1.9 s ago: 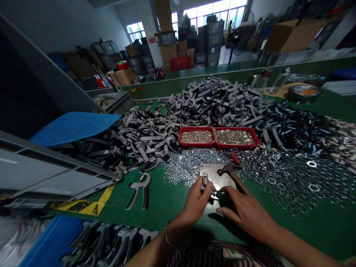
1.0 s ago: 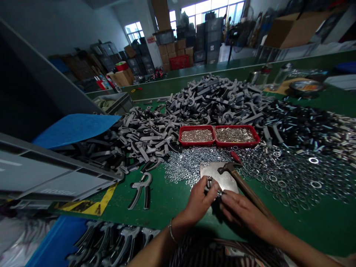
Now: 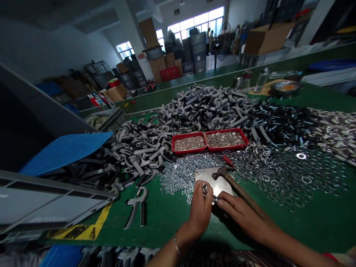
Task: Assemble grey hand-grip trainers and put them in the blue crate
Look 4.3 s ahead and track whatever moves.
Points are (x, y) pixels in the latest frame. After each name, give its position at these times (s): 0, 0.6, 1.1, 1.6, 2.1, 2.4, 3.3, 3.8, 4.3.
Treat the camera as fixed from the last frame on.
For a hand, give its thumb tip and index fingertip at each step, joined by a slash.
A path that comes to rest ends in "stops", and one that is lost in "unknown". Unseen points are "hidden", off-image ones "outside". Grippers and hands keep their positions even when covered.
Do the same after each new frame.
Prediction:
wooden-handled claw hammer: (241, 192) (233, 182) (255, 181) (256, 199) (255, 191) (255, 187) (239, 182) (260, 183) (260, 183)
grey hand-grip trainer body: (209, 194) (213, 179) (212, 179) (212, 179) (213, 179) (213, 179) (213, 179) (214, 177) (215, 174)
left hand: (208, 187)/(211, 189) (214, 185)/(216, 184) (220, 157)/(218, 155) (214, 137)/(215, 139) (213, 170)/(213, 171) (213, 170)/(212, 172) (220, 193)/(208, 164) (169, 125)/(170, 125) (178, 122)/(176, 121)
right hand: (218, 200)/(220, 209) (229, 199)/(228, 196) (254, 183)/(254, 185) (255, 199)/(256, 202) unknown

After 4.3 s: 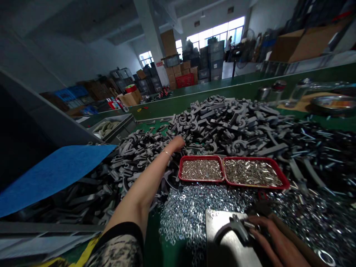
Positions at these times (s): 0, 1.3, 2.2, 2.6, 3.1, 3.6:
grey hand-grip trainer body: (236, 228) outside (235, 257) (230, 248) (230, 248) (236, 254)
left hand: (190, 141)/(187, 139) outside (244, 265)/(226, 233) (235, 170)/(236, 171) (236, 170)/(236, 169) (231, 242)/(228, 244)
right hand: (255, 235)/(247, 222) outside (255, 217)/(250, 214) (247, 173)/(249, 175) (258, 177)/(256, 177) (256, 243)/(252, 240)

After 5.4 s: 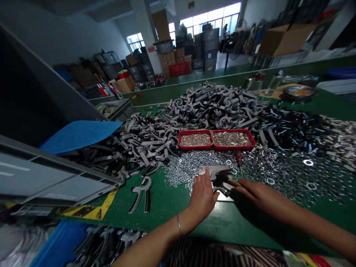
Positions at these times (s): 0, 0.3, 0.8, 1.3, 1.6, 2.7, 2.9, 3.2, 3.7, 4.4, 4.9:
wooden-handled claw hammer: (239, 187) (280, 167) (277, 170) (273, 173) stops
red-handled awl: (239, 159) (239, 159) (239, 154) (224, 157) (223, 158) (231, 160) (229, 162) (217, 163) (235, 154) (236, 155) (237, 156)
grey hand-grip trainer body: (219, 189) (213, 182) stops
left hand: (217, 191)/(209, 168) (215, 177)/(208, 165) (216, 189)/(213, 174) (216, 188)/(213, 174) (216, 188)/(212, 174) (216, 187)/(213, 174) (216, 188)/(213, 174) (216, 187)/(213, 174) (200, 151)/(201, 150) (189, 134)/(191, 135) (214, 174)/(212, 176)
right hand: (237, 188)/(238, 191) (267, 158)/(270, 166) (238, 155)/(243, 157) (221, 161)/(225, 163) (220, 163)/(223, 164) (225, 164)/(227, 166) (224, 165)/(226, 167) (214, 173)/(215, 172) (239, 153)/(239, 152) (203, 136)/(203, 137) (221, 170)/(223, 174)

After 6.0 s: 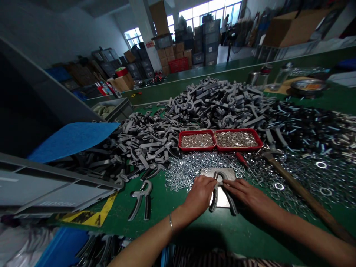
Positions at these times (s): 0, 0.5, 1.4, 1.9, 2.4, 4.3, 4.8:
wooden-handled claw hammer: (303, 193) (290, 174) (250, 197) (265, 191) (264, 192) (265, 210) (265, 210)
grey hand-grip trainer body: (217, 188) (216, 188) (216, 188) (217, 187) (218, 187) (144, 199) (144, 199)
grey hooked grip handle: (230, 200) (230, 197) (230, 197) (230, 198) (230, 198) (152, 205) (152, 205)
left hand: (214, 188)/(218, 182) (192, 141)/(192, 141) (205, 159)/(204, 157) (218, 168)/(218, 171) (219, 174)/(218, 173) (149, 172)/(147, 173) (159, 177)/(156, 172)
right hand: (238, 195)/(224, 185) (288, 179)/(297, 185) (249, 201)/(251, 207) (261, 195)/(256, 200) (257, 194)/(258, 206) (310, 179)/(307, 181) unknown

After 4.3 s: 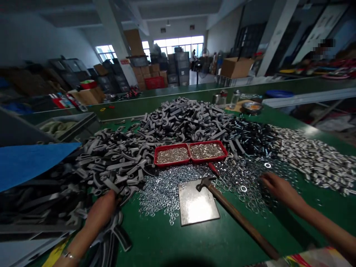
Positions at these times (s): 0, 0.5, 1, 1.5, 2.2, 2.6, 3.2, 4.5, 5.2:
grey slotted grip handle: (116, 196) (105, 203) (172, 220) (176, 220) (188, 233) (181, 221) (200, 225) (196, 210) (199, 203)
metal spring with adjusting screw: hidden hidden hidden (195, 221) (203, 227) (211, 216) (206, 212) (194, 206) (193, 195)
left hand: (119, 199)/(116, 200) (127, 204)/(125, 198) (170, 225)/(173, 220) (194, 218)/(193, 215) (203, 235)/(204, 233) (189, 225)/(189, 210) (201, 231)/(200, 215) (198, 205)/(200, 208) (200, 195)/(203, 201)

